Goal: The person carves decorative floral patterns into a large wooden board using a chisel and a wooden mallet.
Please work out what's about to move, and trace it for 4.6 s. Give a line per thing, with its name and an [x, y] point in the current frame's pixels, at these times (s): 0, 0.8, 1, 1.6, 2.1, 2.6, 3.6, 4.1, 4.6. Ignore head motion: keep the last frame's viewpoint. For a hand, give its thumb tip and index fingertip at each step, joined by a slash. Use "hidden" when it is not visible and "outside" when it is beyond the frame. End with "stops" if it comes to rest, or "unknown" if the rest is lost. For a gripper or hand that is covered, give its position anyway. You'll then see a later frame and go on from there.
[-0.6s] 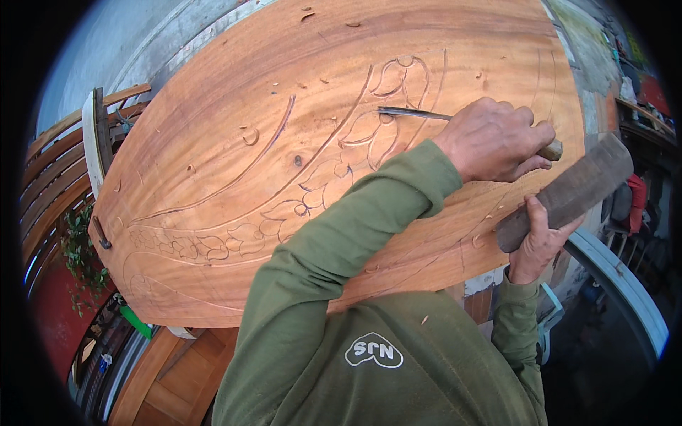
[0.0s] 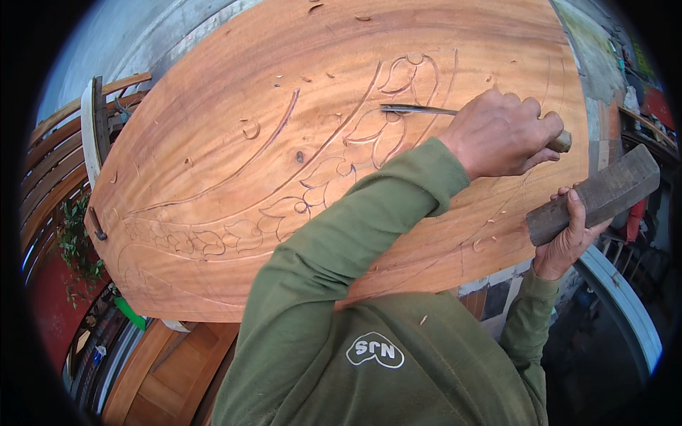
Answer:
metal carving chisel with wooden handle: [452, 113] [444, 97] [442, 93] [435, 83] [427, 76] [419, 75] [399, 70] [403, 76] [406, 84]
dark wooden block mallet: [595, 196] [572, 126] [605, 131] [571, 85] [607, 73] [547, 34] [557, 13] [535, 12] [581, 37]
left hand: [550, 160]/[543, 131] [553, 114]/[536, 90] [549, 103]/[530, 79] [539, 74]/[519, 51] [528, 47]/[502, 28] [513, 33]/[486, 14] outside [489, 19]/outside [497, 32]/[468, 13]
right hand: [562, 192]/[592, 180] [555, 153]/[583, 130] [575, 139]/[598, 123] [555, 113]/[581, 81] [578, 68]/[592, 52] [539, 71]/[552, 30] [548, 29]/[556, 4] [527, 43]/[539, 8] [547, 34]/[558, 17]

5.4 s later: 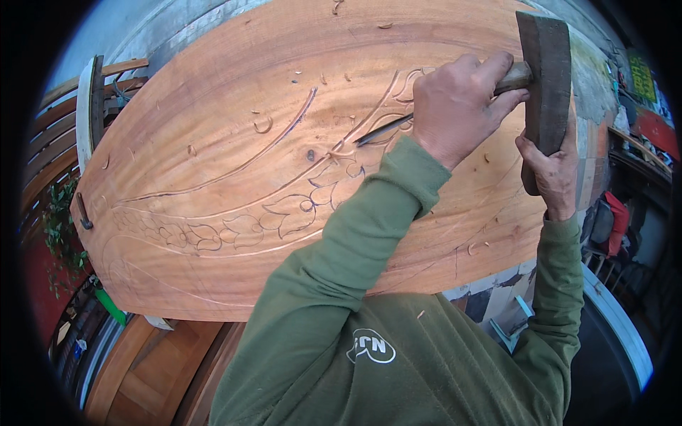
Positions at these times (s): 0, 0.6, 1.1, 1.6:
metal carving chisel with wooden handle: [410, 117] [327, 273] [158, 219] [155, 214]
dark wooden block mallet: [547, 98] [488, 226] [372, 280] [391, 318]
left hand: [524, 100]/[504, 66] [411, 295]/[435, 271] [171, 182]/[151, 171] [155, 175]/[140, 170]
right hand: [525, 134]/[552, 95] [460, 261]/[504, 228] [389, 300]/[392, 282] [350, 355]/[353, 363]

